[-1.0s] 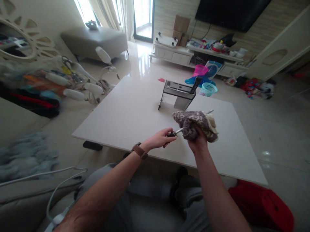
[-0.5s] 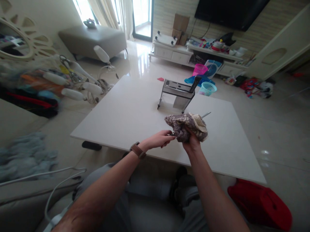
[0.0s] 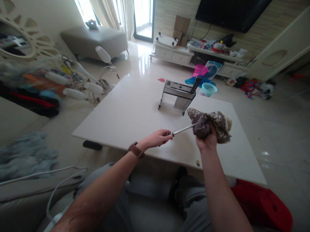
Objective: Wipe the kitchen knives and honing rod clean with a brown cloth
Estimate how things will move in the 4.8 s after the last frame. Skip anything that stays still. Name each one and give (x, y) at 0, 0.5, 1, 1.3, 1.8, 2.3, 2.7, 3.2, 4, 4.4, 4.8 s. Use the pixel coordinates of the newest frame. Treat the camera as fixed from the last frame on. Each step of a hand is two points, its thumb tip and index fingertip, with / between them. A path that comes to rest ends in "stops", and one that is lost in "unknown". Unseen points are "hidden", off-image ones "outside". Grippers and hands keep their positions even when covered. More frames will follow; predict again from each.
brown patterned cloth: (210, 124) (184, 127) (213, 125) (203, 125) (186, 129) (215, 125) (184, 128) (211, 125) (184, 128) (193, 126) (206, 124)
left hand: (174, 136)/(171, 141) (174, 139)/(172, 139) (175, 136)/(173, 143) (175, 136)/(172, 137) (173, 139)/(171, 139) (174, 136)/(172, 142) (174, 139)/(172, 137) (176, 138)/(174, 146) (173, 136)/(172, 137) (177, 134)/(174, 140) (174, 137)/(172, 138)
right hand: (209, 121)/(207, 118) (180, 128)/(184, 122) (209, 121)/(209, 118) (198, 122)/(200, 120) (181, 129)/(188, 122) (212, 121)/(211, 118) (179, 128)/(183, 122) (207, 121)/(207, 118) (180, 128)/(184, 121) (191, 125)/(195, 118) (203, 121)/(201, 119)

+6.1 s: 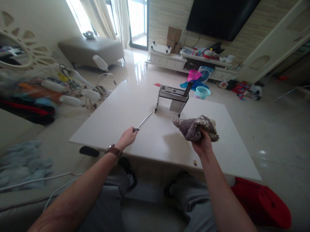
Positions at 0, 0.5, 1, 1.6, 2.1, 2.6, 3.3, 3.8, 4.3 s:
brown patterned cloth: (197, 128) (178, 129) (165, 134) (153, 136) (153, 137) (156, 135) (152, 134) stops
honing rod with black handle: (140, 125) (133, 125) (134, 122) (131, 127) stops
steel cleaver with black handle: (180, 100) (180, 100) (180, 100) (180, 100) (180, 100) (180, 100) (180, 101) (186, 85) (164, 70)
left hand: (137, 131)/(136, 133) (131, 131)/(130, 131) (138, 128)/(137, 130) (143, 132)/(141, 124) (141, 131)/(143, 132) (147, 139)/(150, 132) (151, 146)/(152, 138) (150, 140)/(149, 134) (157, 132)/(160, 132)
right hand: (199, 126)/(199, 124) (197, 125)/(187, 123) (180, 133)/(176, 128) (165, 139)/(168, 137) (165, 136)/(166, 134) (165, 137)/(169, 133) (186, 93)/(196, 86) (193, 71)/(195, 66) (195, 70)/(201, 69)

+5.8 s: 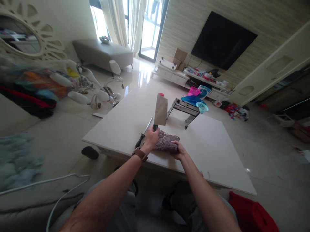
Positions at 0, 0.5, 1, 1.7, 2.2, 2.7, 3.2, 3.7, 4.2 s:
brown patterned cloth: (166, 142) (188, 133) (195, 133) (194, 128) (198, 130) (202, 132) (190, 135) stops
steel cleaver with black handle: hidden (175, 123) (183, 123) (181, 122) (188, 123) (189, 128) (191, 118) (193, 119) (194, 120)
right hand: (171, 142)/(170, 142) (188, 135)/(187, 131) (195, 136)/(195, 130) (201, 132)/(198, 129) unknown

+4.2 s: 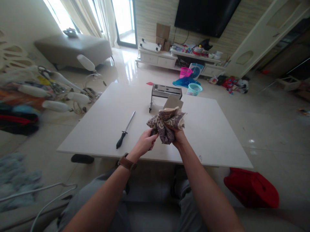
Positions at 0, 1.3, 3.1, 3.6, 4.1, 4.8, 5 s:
brown patterned cloth: (168, 124) (182, 120) (146, 121) (149, 124) (153, 132) (164, 126) (165, 127)
steel cleaver with black handle: (171, 105) (150, 101) (142, 100) (149, 106) (153, 111) (169, 109) (170, 110)
left hand: (160, 135)/(154, 136) (145, 127)/(147, 130) (138, 135)/(137, 117) unknown
right hand: (165, 124)/(168, 118) (187, 116)/(179, 110) (135, 137)/(136, 119) (139, 132)/(138, 126) (161, 123)/(153, 123) (167, 124)/(163, 125) (166, 125)/(164, 124)

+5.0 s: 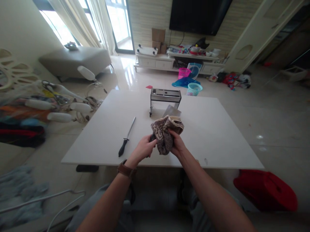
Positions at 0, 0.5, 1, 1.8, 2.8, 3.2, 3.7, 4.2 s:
brown patterned cloth: (166, 132) (177, 127) (179, 125) (177, 123) (184, 120) (179, 121) (181, 121) (180, 133)
steel cleaver with black handle: (170, 114) (164, 127) (163, 124) (162, 127) (164, 128) (163, 134) (164, 134) (160, 144)
left hand: (159, 140)/(156, 144) (160, 140)/(155, 145) (158, 138)/(153, 143) (158, 139)/(155, 144) (160, 142)/(155, 147) (162, 144)/(155, 147) (161, 144)/(156, 148) (151, 150)/(144, 152)
right hand: (167, 130)/(165, 128) (180, 122)/(176, 122) (182, 127)/(180, 123) (179, 127)/(178, 121) (181, 124)/(180, 119) (177, 128)/(176, 122) (178, 125)/(178, 121) (178, 137)/(177, 129)

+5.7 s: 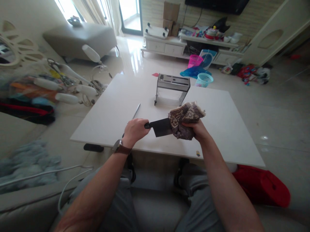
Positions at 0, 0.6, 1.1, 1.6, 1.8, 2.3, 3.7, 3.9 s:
brown patterned cloth: (186, 119) (185, 119) (195, 110) (175, 116) (181, 113) (174, 116) (173, 118) (173, 119)
steel cleaver with black handle: (163, 127) (163, 127) (166, 122) (180, 98) (175, 99) (179, 97) (180, 101) (182, 103)
left hand: (148, 126)/(147, 129) (148, 126)/(146, 128) (149, 125)/(148, 128) (160, 127)/(159, 130) (160, 126)/(158, 128) (160, 127)/(160, 127) (157, 128)/(158, 129) (156, 129)/(157, 131)
right hand: (181, 124)/(183, 116) (180, 123)/(182, 115) (188, 114)/(190, 110) (172, 118)/(175, 115) (176, 116)/(179, 113) (171, 118)/(175, 115) (170, 120)/(171, 117) (170, 120)/(171, 118)

